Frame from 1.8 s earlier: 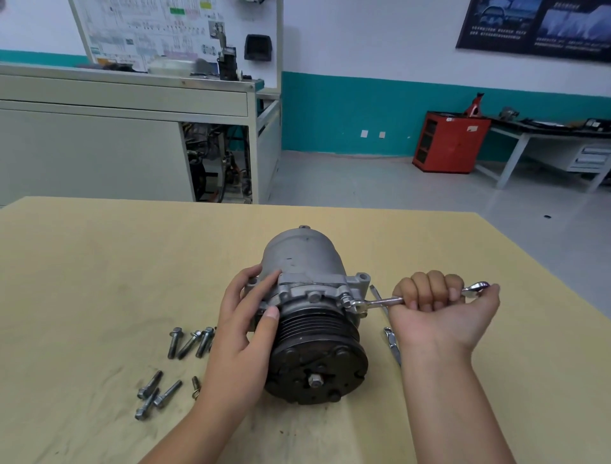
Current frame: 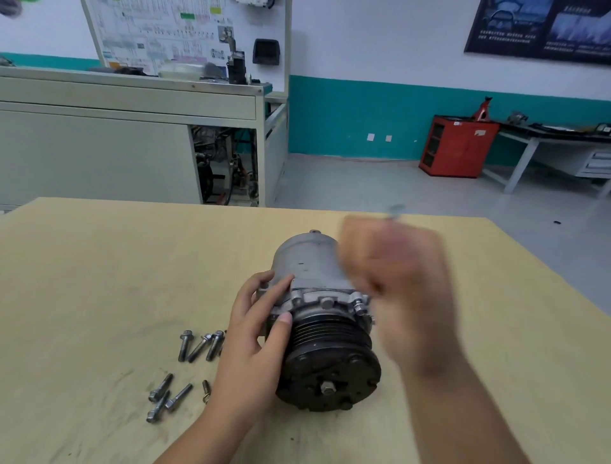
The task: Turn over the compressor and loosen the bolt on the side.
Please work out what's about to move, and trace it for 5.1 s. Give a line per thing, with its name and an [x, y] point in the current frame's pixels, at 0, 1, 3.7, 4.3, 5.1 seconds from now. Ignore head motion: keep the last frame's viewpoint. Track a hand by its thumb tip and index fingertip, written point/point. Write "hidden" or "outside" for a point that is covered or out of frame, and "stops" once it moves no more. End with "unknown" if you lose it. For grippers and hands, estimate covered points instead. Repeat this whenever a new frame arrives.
silver open-end wrench: [390, 225] [417, 302] [413, 277] [423, 315] [443, 281]
right hand: [339, 234]/[354, 294] [465, 288]/[466, 303] [431, 230]/[377, 303] [472, 308]/[474, 322] [533, 237]/[485, 273]

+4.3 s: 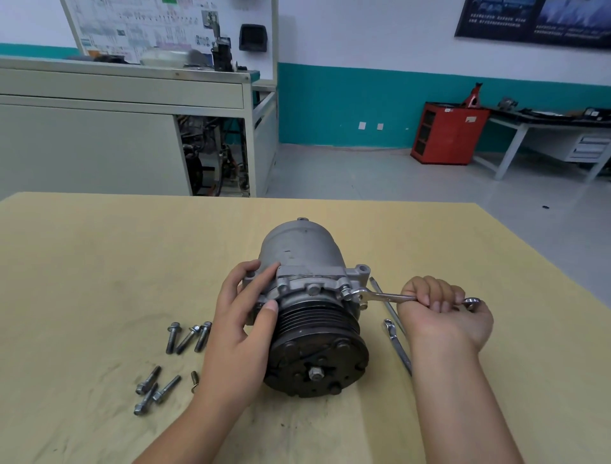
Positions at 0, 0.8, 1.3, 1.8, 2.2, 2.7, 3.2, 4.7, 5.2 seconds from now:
silver open-end wrench: [411, 299] [428, 264] [217, 282] [437, 276] [417, 296] [402, 300] [390, 313] hidden hidden
right hand: [459, 291]/[460, 304] [517, 217]/[468, 253] [157, 278]/[236, 310] [453, 223]/[408, 307] [477, 282]/[472, 300] [447, 292]/[446, 305] [424, 321]/[435, 329] unknown

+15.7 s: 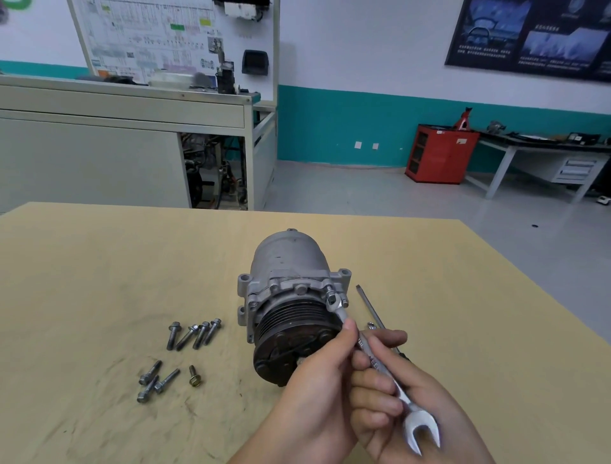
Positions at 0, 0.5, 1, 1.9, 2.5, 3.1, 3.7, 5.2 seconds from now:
silver open-end wrench: hidden hidden hidden hidden hidden [423, 372] [419, 417] [369, 380]
silver flange bolt: [330, 294] [330, 294] [330, 294] [330, 294] [330, 294] [315, 302] [292, 314] [184, 380]

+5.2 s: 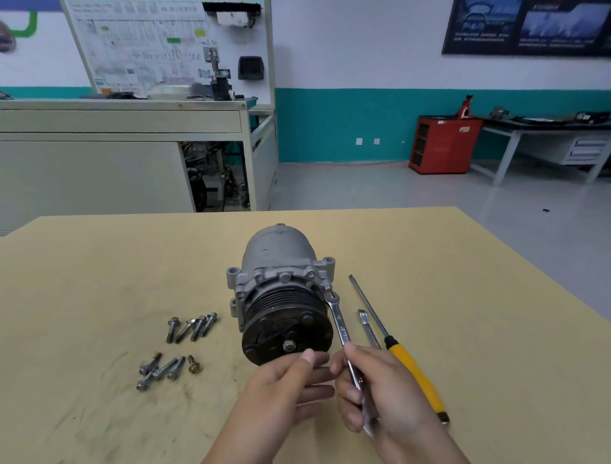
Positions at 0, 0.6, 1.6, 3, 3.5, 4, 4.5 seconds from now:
left hand: [314, 351]/[337, 364] [345, 331]/[367, 344] [347, 335]/[369, 345] [349, 329]/[373, 342] [347, 327]/[372, 341] [348, 322]/[372, 337] [343, 318]/[370, 330]
right hand: [340, 342]/[333, 379] [330, 344]/[326, 381] [333, 349]/[330, 389] [337, 342]/[336, 388] [336, 340]/[330, 383] [335, 339]/[345, 395] [335, 333]/[345, 383]

